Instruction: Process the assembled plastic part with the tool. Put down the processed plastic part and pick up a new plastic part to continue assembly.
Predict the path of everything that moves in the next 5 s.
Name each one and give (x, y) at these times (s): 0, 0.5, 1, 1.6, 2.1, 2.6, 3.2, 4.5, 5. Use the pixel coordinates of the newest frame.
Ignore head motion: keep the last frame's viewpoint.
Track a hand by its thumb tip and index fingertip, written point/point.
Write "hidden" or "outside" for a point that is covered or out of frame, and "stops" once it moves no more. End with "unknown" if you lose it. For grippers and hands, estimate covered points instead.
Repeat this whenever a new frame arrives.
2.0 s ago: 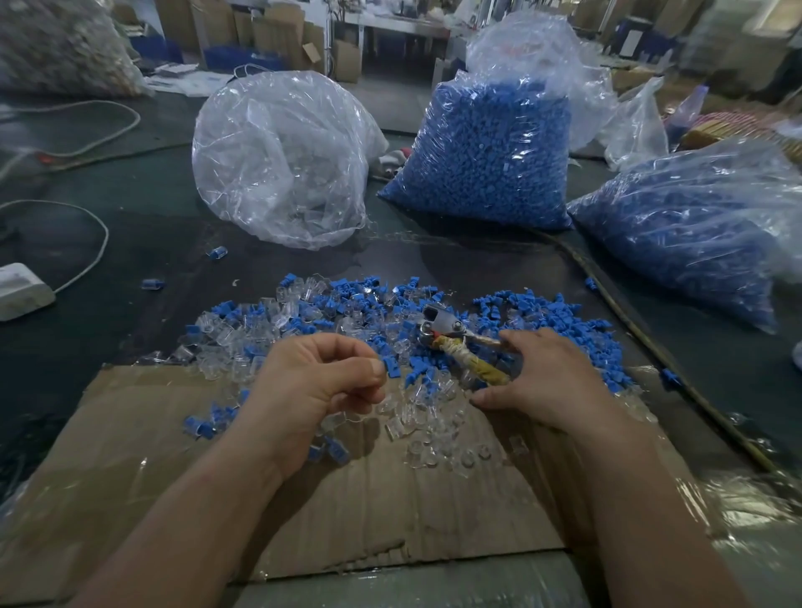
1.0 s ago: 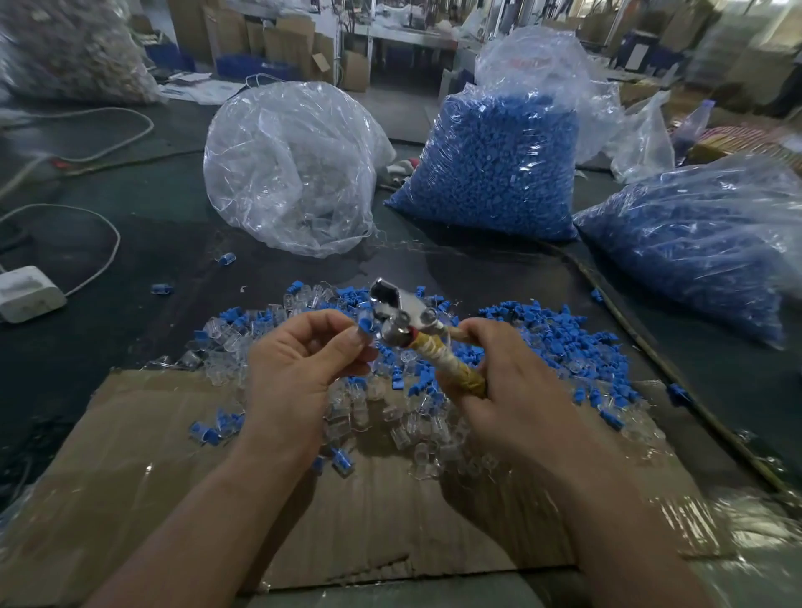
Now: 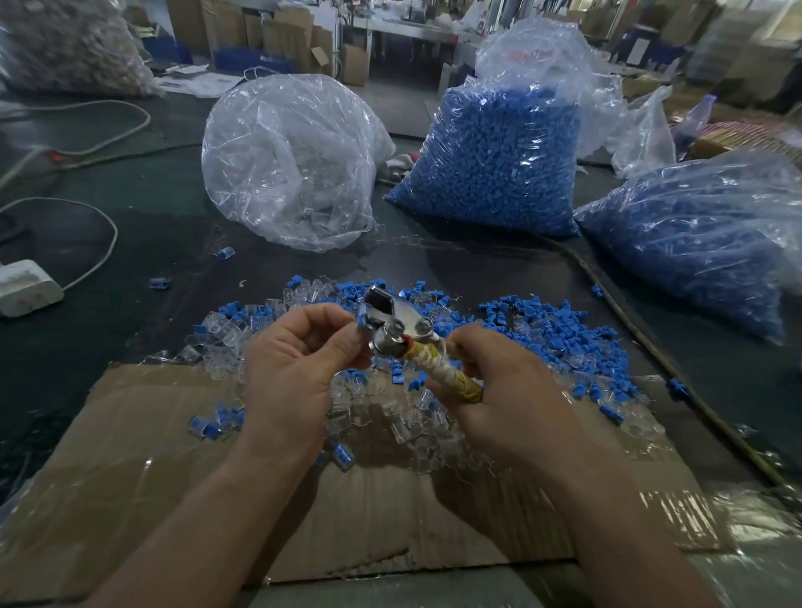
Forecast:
pliers with yellow-taped and red handles: (424, 349) (427, 345) (472, 347) (478, 352) (479, 357) (513, 355) stops
blue and clear plastic connector: hidden hidden hidden hidden hidden hidden (399, 378) (403, 360) (408, 365)
left hand: (366, 331)/(370, 323) (360, 330)/(357, 322) (301, 364)/(323, 377) (333, 345)/(335, 339) (347, 363)/(362, 354) (397, 418)/(403, 397) (399, 383)/(413, 370) (401, 371)/(410, 350) (402, 376)/(412, 355)
right hand: (422, 385)/(441, 364) (426, 376)/(439, 344) (464, 376)/(497, 322) (472, 388)/(504, 332) (461, 393)/(502, 328) (403, 369)/(402, 351) (396, 367)/(396, 376) (403, 361)/(405, 356) (405, 363)/(405, 374)

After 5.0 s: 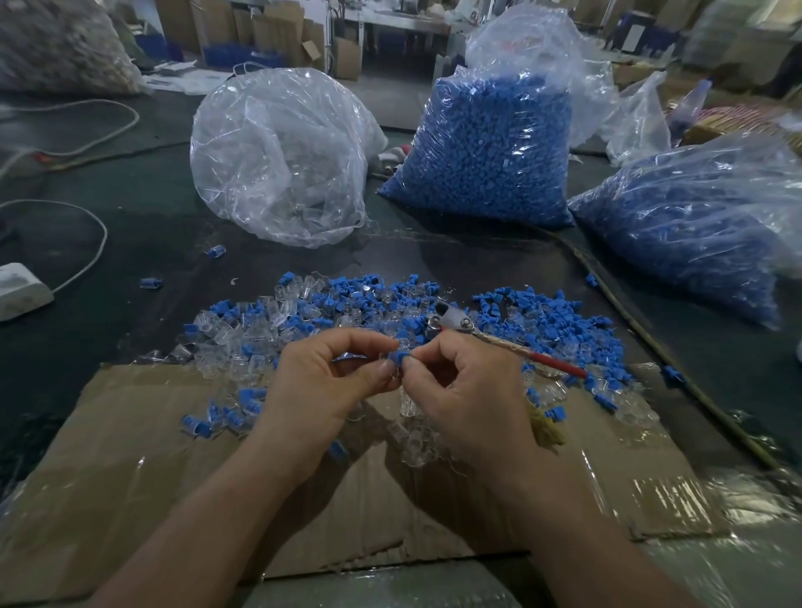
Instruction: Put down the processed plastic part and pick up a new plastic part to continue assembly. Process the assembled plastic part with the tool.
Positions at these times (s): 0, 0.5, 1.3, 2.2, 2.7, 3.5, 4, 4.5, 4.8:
pliers with yellow-taped and red handles: (501, 343) (501, 343) (501, 343) (501, 343) (501, 343) (469, 349) (467, 341) (472, 305) (423, 325)
blue and clear plastic connector: (399, 359) (394, 354) (391, 372) (391, 367) (387, 375) (381, 367) (385, 362) (368, 328) (358, 316)
left hand: (393, 369)/(403, 348) (391, 369)/(397, 339) (388, 378)/(392, 364) (382, 380)/(390, 375) (386, 392)/(385, 386) (381, 377)/(376, 373) (383, 369)/(380, 367) (364, 341)/(365, 333) (350, 329)/(354, 320)
right hand: (396, 357)/(396, 368) (393, 360)/(394, 365) (387, 376)/(382, 346) (393, 373)/(388, 345) (386, 380)/(378, 354) (456, 390)/(502, 323) (486, 373)/(501, 324) (476, 334)/(485, 308) (432, 357)/(444, 284)

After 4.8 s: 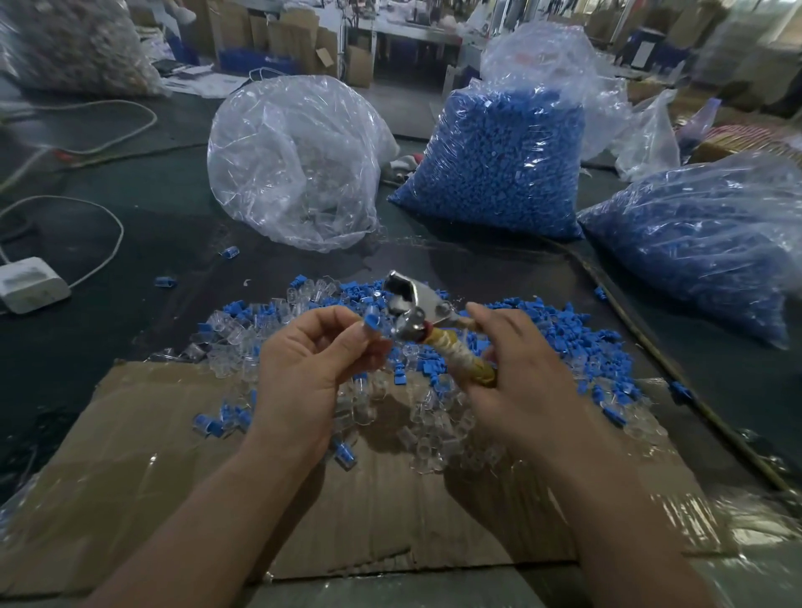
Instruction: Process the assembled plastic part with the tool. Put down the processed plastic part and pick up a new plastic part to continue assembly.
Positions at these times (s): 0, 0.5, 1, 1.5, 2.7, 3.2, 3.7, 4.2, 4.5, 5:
pliers with yellow-taped and red handles: (439, 333) (430, 346) (428, 350) (425, 352) (474, 354) (474, 356) (473, 358) (519, 364) stops
left hand: (364, 334)/(368, 326) (369, 334)/(371, 325) (377, 334)/(372, 329) (377, 335)/(371, 330) (307, 333)/(312, 346) (403, 376)/(380, 344) (394, 379)/(398, 364) (406, 384)/(403, 339) (411, 392)/(415, 369) (410, 395)/(417, 376)
right hand: (442, 365)/(456, 293) (432, 374)/(437, 325) (424, 381)/(443, 361) (425, 382)/(448, 371) (456, 376)/(495, 340) (454, 370)/(493, 336) (454, 370)/(493, 335) (401, 372)/(398, 332) (399, 381)/(389, 357) (401, 395)/(389, 386)

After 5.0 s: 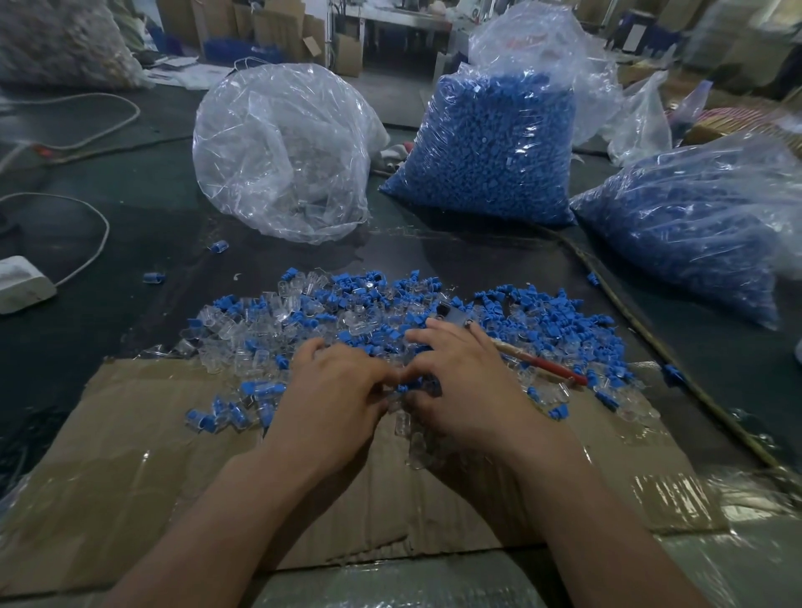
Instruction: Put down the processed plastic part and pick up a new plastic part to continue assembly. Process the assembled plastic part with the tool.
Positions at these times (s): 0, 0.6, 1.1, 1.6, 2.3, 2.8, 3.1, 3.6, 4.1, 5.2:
pliers with yellow-taped and red handles: (511, 351) (511, 351) (511, 351) (511, 351) (511, 351) (511, 351) (511, 351) (511, 351) (511, 351) (476, 353)
left hand: (405, 385)/(411, 365) (389, 360)/(396, 373) (396, 363)/(394, 365) (395, 362)/(399, 367) (394, 366)/(389, 364) (394, 378)/(395, 374) (394, 378)/(395, 372) (392, 378)/(393, 374) (393, 381)/(394, 375) (389, 373)/(385, 375)
right hand: (396, 385)/(384, 377) (420, 346)/(409, 321) (404, 350)/(394, 341) (397, 367)/(397, 315) (396, 385)/(386, 338) (389, 370)/(383, 341) (395, 368)/(385, 342) (391, 373)/(383, 345) (394, 371)/(383, 348) (470, 395)/(500, 323)

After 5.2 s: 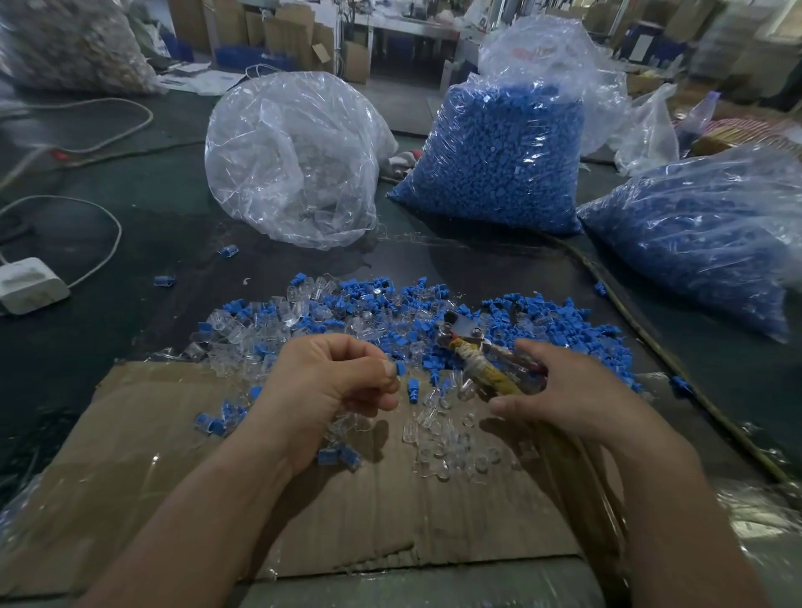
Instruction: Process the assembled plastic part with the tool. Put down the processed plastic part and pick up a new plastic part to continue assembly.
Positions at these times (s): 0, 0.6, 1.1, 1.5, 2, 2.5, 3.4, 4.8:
pliers with yellow-taped and red handles: (484, 361) (484, 353) (490, 308) (437, 337) (432, 347) (429, 349) (465, 327) (479, 357)
blue and clear plastic connector: (399, 367) (398, 366) (385, 333) (374, 321) (370, 319) (369, 323) (329, 327) hidden
left hand: (397, 381)/(394, 383) (395, 375)/(390, 373) (382, 345)/(380, 339) (371, 333)/(371, 324) (372, 332)/(372, 323) (374, 330)/(372, 324) (321, 320)/(329, 318) (385, 408)/(391, 391)
right hand: (477, 404)/(507, 332) (495, 385)/(515, 349) (491, 346)/(496, 328) (446, 369)/(451, 296) (428, 376)/(433, 327) (428, 382)/(438, 358) (460, 357)/(481, 302) (460, 381)/(497, 327)

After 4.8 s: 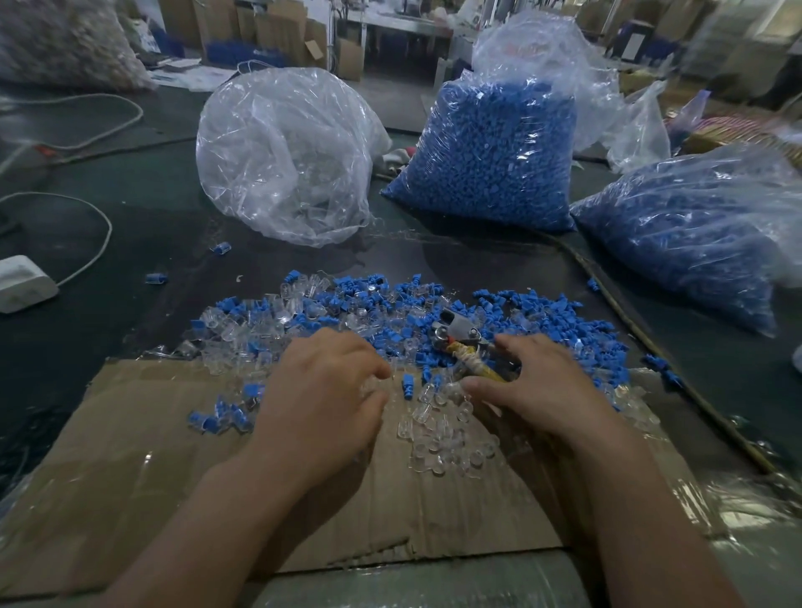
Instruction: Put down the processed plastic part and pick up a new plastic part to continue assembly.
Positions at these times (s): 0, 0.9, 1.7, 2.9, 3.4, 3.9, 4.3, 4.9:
pliers with yellow-taped and red handles: (474, 353) (512, 354) stops
left hand: (380, 405)/(386, 388) (389, 385)/(403, 356) (398, 368)/(401, 344) (399, 377)/(399, 367) (392, 382)/(399, 369) (390, 382)/(393, 373) (394, 383)/(397, 375) (399, 391)/(401, 374)
right hand: (454, 378)/(492, 323) (391, 377)/(396, 371) (402, 365)/(402, 359) (397, 376)/(391, 322) (397, 376)/(394, 342) (392, 382)/(387, 335) (395, 374)/(390, 346) (401, 373)/(394, 347)

